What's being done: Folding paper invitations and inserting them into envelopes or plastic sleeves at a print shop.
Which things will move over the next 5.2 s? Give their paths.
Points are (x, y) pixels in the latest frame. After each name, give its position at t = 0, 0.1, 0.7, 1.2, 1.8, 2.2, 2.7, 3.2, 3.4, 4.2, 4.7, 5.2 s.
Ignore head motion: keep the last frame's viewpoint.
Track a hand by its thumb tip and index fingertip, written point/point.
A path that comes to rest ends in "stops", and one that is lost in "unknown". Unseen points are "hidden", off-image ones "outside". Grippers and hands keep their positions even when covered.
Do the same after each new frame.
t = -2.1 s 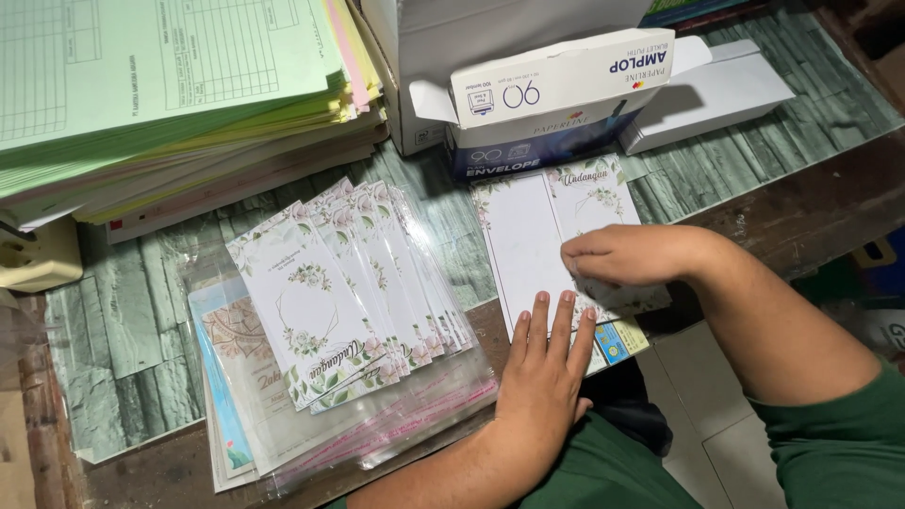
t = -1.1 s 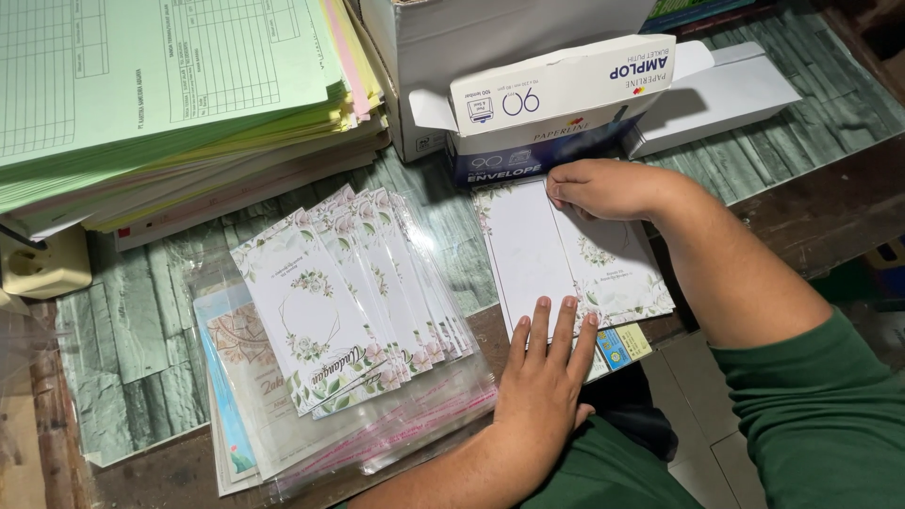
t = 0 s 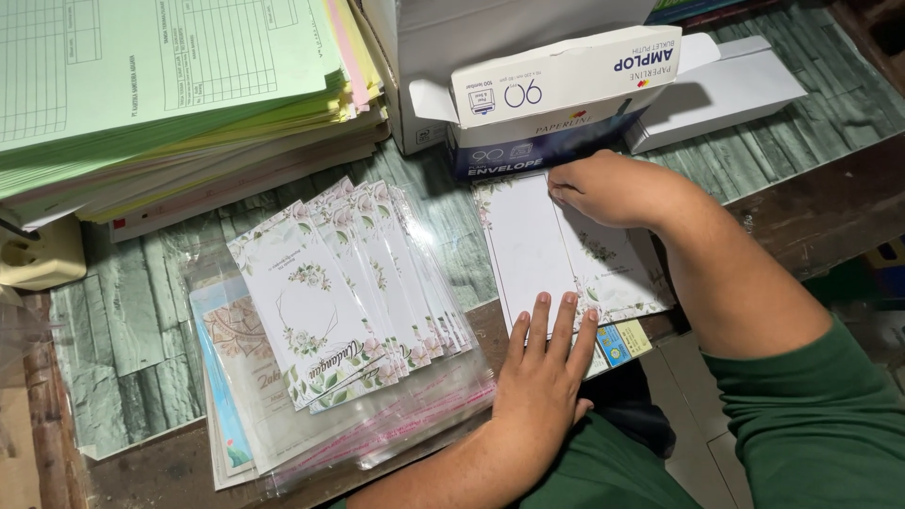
stack of unfolded floral invitations: (570, 252) (570, 252) (570, 252) (570, 252) (570, 252) (576, 268) (582, 279) (580, 277) (582, 280) (613, 291) (639, 318) (656, 271)
left hand: (588, 408)/(593, 313) (588, 407)/(593, 313) (586, 405)/(594, 313) (587, 406)/(593, 313) (591, 404)/(593, 313) (602, 379)/(592, 329) (588, 359)/(588, 347) (587, 360)/(589, 347) (587, 359)/(589, 349) (607, 381)/(596, 348) (578, 340)/(586, 321) (568, 319)/(564, 292)
right hand: (553, 190)/(575, 207) (564, 201)/(583, 215) (572, 266)/(589, 278) (577, 275)/(595, 285) (577, 195)/(569, 161) (558, 207)/(561, 177) (555, 217)/(555, 197) (557, 217)/(566, 204) (558, 215)/(565, 205) (630, 241)/(629, 227) (706, 304)/(700, 266) (671, 286)/(689, 237)

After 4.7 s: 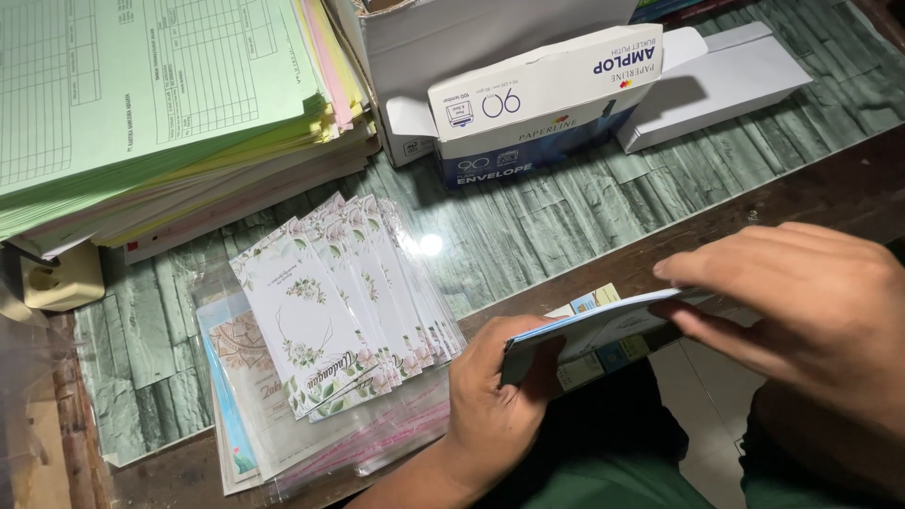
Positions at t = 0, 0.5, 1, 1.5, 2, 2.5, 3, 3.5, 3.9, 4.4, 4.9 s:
stack of unfolded floral invitations: (608, 325) (634, 274) (636, 279) (633, 266) (652, 284) (644, 262) (660, 286) (598, 262) (581, 259) (576, 242) (551, 257)
left hand: (549, 348)/(554, 329) (537, 328)/(527, 303) (532, 321)/(508, 292) (557, 335)/(524, 284) (572, 347)/(537, 297) (571, 341)/(535, 291) (570, 341)/(534, 294) (520, 333)/(507, 293) (505, 381)/(433, 290) (425, 423)/(367, 365) (359, 448)/(316, 413)
right hand: (675, 310)/(666, 271) (655, 287)/(670, 237) (645, 300)/(655, 285) (627, 308)/(647, 276) (635, 313)/(667, 285) (630, 309)/(653, 278) (632, 309)/(660, 279) (654, 297)/(652, 270) (641, 267)/(614, 233) (641, 239)/(622, 217) (613, 234)/(652, 187)

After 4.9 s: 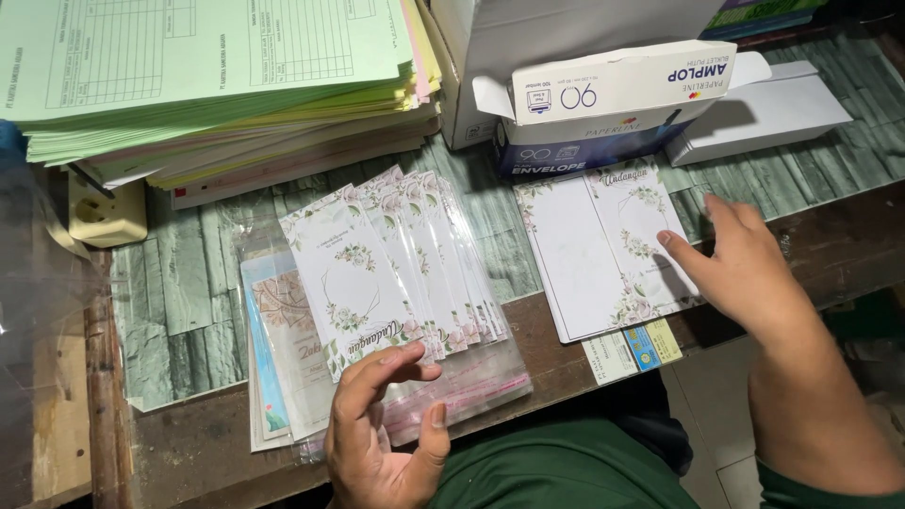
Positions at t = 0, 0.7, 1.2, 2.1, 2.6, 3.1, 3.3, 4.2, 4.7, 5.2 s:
folded floral invitation: (345, 283) (345, 283) (429, 246) (415, 226) (427, 236) (402, 258) (401, 258) (261, 210) (444, 286) (440, 273)
clear plastic sleeve: (345, 283) (345, 283) (429, 246) (407, 228) (416, 239) (400, 249) (403, 248) (421, 199) (362, 230) (358, 215)
left hand: (435, 402)/(399, 362) (407, 379)/(396, 326) (330, 274)/(350, 246) (320, 275)/(313, 270) (349, 285)/(342, 256) (314, 301)/(326, 283) (307, 298)/(318, 286) (197, 270)/(173, 220) (366, 277)/(346, 273) (368, 271)/(342, 242)
right hand: (666, 238)/(703, 200) (476, 266)/(443, 238) (497, 236)/(466, 221) (502, 212)/(476, 199) (493, 227)/(468, 213) (498, 222)/(474, 214) (499, 218)/(475, 212) (500, 218)/(503, 156) (567, 310)/(456, 258) (490, 357)/(439, 259)

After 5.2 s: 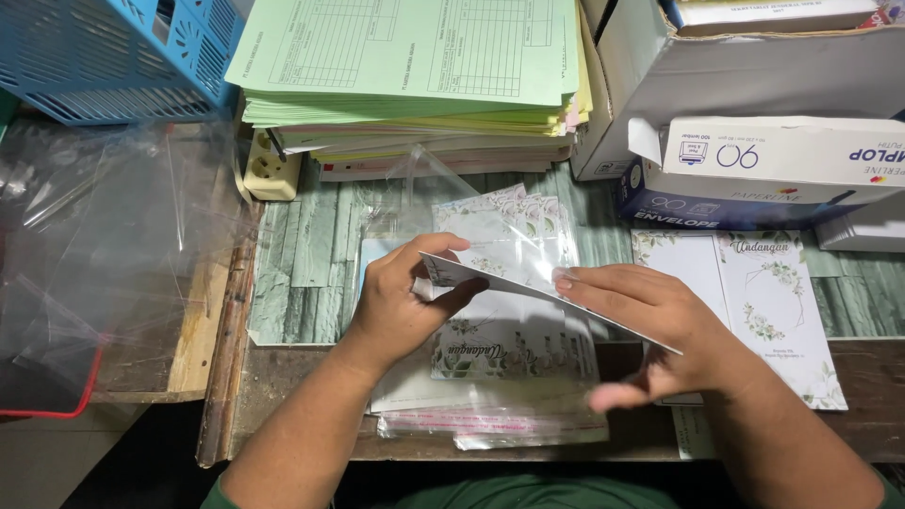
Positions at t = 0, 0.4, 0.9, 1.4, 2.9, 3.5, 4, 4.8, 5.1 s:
folded floral invitation: (549, 300) (528, 327) (522, 356) (530, 330) (575, 272) (607, 291) (620, 295) (611, 290) (622, 293)
clear plastic sleeve: (488, 226) (504, 232) (494, 256) (91, 250) hidden hidden hidden hidden hidden
left hand: (482, 280)/(467, 247) (384, 233)/(458, 230) (452, 254)/(454, 239) (103, 277)/(79, 275) (521, 344)/(513, 227) (544, 399)/(536, 255) (546, 405)/(544, 264) (544, 394)/(550, 277) (516, 353)/(547, 272)
right hand: (585, 396)/(557, 287) (574, 325)/(549, 308) (563, 347)/(540, 346) (577, 334)/(562, 310) (638, 312)/(641, 221) (649, 357)/(649, 198) (658, 335)/(643, 199) (670, 309)/(630, 213) (686, 294)/(636, 216)

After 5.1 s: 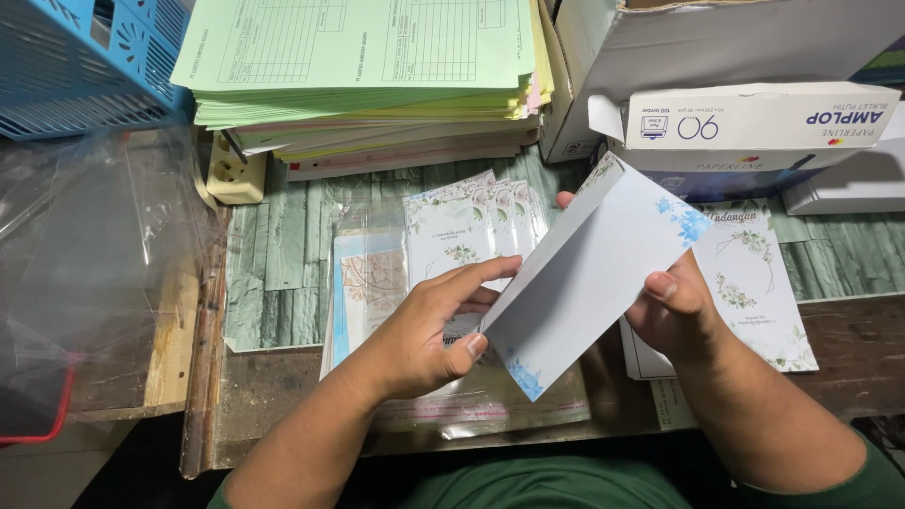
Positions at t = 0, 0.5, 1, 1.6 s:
folded floral invitation: (587, 276) (579, 269) (569, 277) (558, 299)
left hand: (486, 344)/(517, 260) (481, 300)/(500, 258) (542, 387)/(524, 258) (517, 356)/(523, 264)
right hand: (646, 273)/(596, 198) (644, 269)/(625, 221) (575, 331)/(569, 298) (581, 354)/(566, 295)

